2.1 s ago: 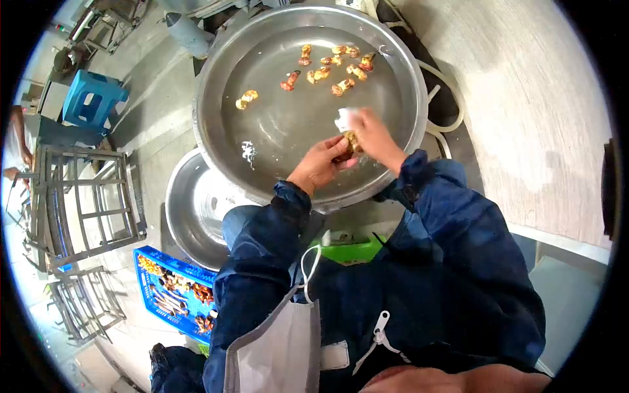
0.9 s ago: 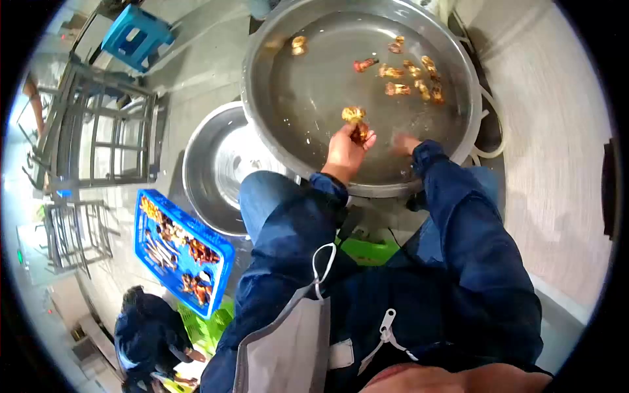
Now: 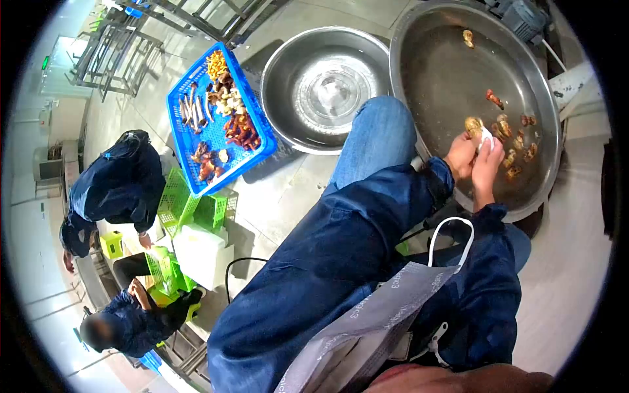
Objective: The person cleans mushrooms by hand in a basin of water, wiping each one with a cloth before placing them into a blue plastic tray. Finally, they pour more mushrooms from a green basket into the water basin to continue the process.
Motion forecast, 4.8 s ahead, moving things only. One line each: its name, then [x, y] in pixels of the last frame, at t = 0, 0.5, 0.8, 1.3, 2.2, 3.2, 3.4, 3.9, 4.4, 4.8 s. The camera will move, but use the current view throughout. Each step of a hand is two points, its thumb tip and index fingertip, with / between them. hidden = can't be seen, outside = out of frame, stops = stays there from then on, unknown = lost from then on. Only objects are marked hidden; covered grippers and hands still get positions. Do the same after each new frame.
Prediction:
white cloth: [486, 139] [500, 147] [494, 144] [507, 150] [511, 154] [495, 148] [502, 150] [493, 146] [506, 153] [512, 128]
large yellow-brown mushroom: [474, 129] [485, 145] [479, 138] [486, 137] [490, 163] [483, 159] [486, 161] [477, 164] [490, 160] [498, 144]
left hand: [483, 141]/[488, 141] [487, 150]/[491, 148] [480, 142]/[487, 142] [486, 140]/[493, 139] [492, 177]/[493, 153] [493, 168]/[495, 156] [489, 152]/[491, 156] [483, 148]/[486, 159] [492, 148]/[492, 151] [505, 144]/[499, 139]
right hand: [486, 139]/[490, 135] [494, 145]/[489, 137] [500, 152]/[496, 141] [500, 150]/[499, 143] [509, 154]/[507, 149] [502, 149]/[496, 144] [506, 149]/[496, 139] [497, 147]/[494, 142] [512, 148]/[500, 140] [514, 128]/[502, 125]

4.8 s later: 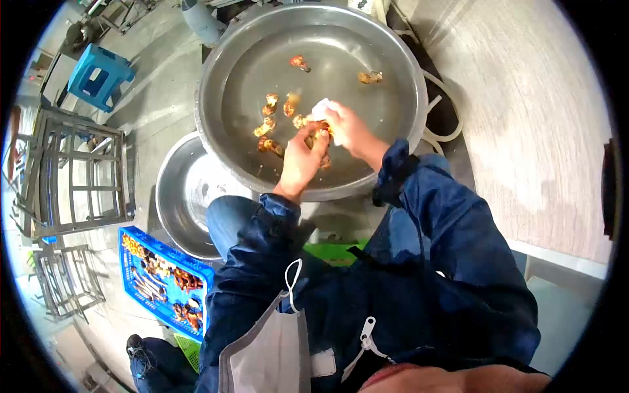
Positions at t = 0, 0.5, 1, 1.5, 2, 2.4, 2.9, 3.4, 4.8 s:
white cloth: [321, 110] [379, 109] [325, 102] [323, 89] [303, 92] [281, 93] [311, 80] hidden [331, 119]
large yellow-brown mushroom: [320, 138] [313, 127] [329, 129] [322, 109] [312, 112] [304, 115] [315, 104] [294, 101] [325, 127]
left hand: [324, 133]/[321, 130] [303, 117]/[315, 122] [317, 111]/[332, 116] [307, 94]/[325, 96] [299, 94]/[310, 90] [288, 94]/[301, 89] [301, 84]/[319, 88] [280, 87]/[299, 92] [322, 104]/[328, 114]
right hand: [321, 110]/[314, 116] [365, 109]/[367, 110] [323, 97]/[323, 104] [323, 82]/[311, 82] [299, 76]/[292, 85] [286, 85]/[281, 89] [316, 71]/[310, 77] [365, 110]/[364, 114] [322, 88]/[314, 91]

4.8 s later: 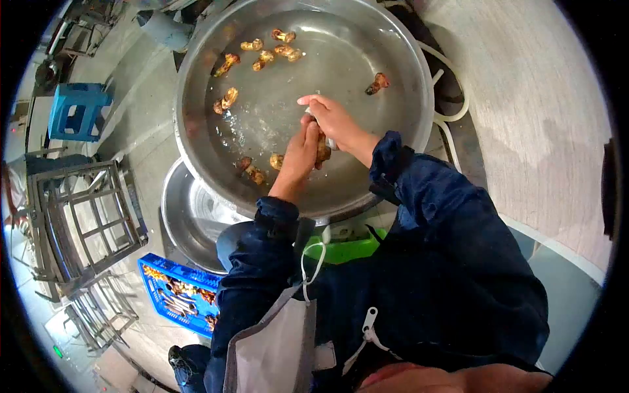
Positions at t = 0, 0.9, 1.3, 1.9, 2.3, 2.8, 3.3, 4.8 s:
white cloth: [326, 138] [309, 95] [315, 112] [306, 132] [349, 112] [376, 100] [308, 107] [296, 153]
large yellow-brown mushroom: [321, 148] [313, 146] [316, 140] [292, 133] [290, 135] [276, 142] [296, 137] [294, 153]
left hand: [313, 124]/[323, 129] [297, 120]/[315, 123] [298, 116]/[317, 120] [305, 143]/[301, 129] [297, 140]/[292, 126] [255, 133]/[264, 126] [286, 120]/[293, 112] [277, 148]/[286, 143]
right hand: [311, 103]/[302, 106] [305, 118]/[303, 113] [310, 98]/[309, 96] [302, 112]/[294, 118] [295, 118]/[291, 117] [348, 111]/[350, 110] [298, 133]/[292, 126] [303, 163]/[296, 154]

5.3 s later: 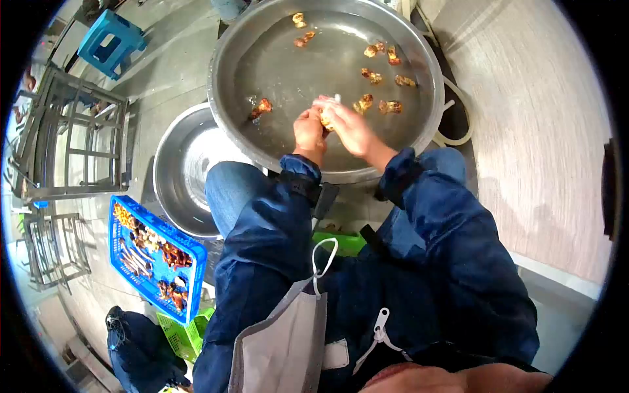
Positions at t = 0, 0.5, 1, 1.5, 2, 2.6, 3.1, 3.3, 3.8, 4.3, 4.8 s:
white cloth: [333, 103] [338, 99] [337, 98] [336, 97] [336, 91] [351, 118] [343, 117] [348, 106] [360, 99] [349, 96] [371, 98]
large yellow-brown mushroom: [326, 122] [323, 114] [319, 106] [313, 109] [330, 122] [332, 119] [322, 115] [333, 122] [178, 91] hidden hidden
left hand: [321, 102]/[328, 109] [322, 99]/[328, 106] [325, 114]/[322, 108] [325, 119]/[315, 110] [342, 131]/[336, 108] [324, 119]/[329, 104] [345, 133]/[344, 111] [350, 138]/[348, 116] [204, 98]/[205, 101] [215, 193]/[212, 190] [314, 139]/[315, 135]
right hand: [332, 112]/[321, 103] [329, 106]/[322, 102] [335, 106]/[338, 102] [327, 104]/[320, 90] [335, 99]/[328, 93] [346, 87]/[331, 86] [332, 91]/[317, 85] [338, 84]/[324, 86] [351, 80]/[342, 82] [337, 100]/[343, 79] [374, 109]/[369, 64]

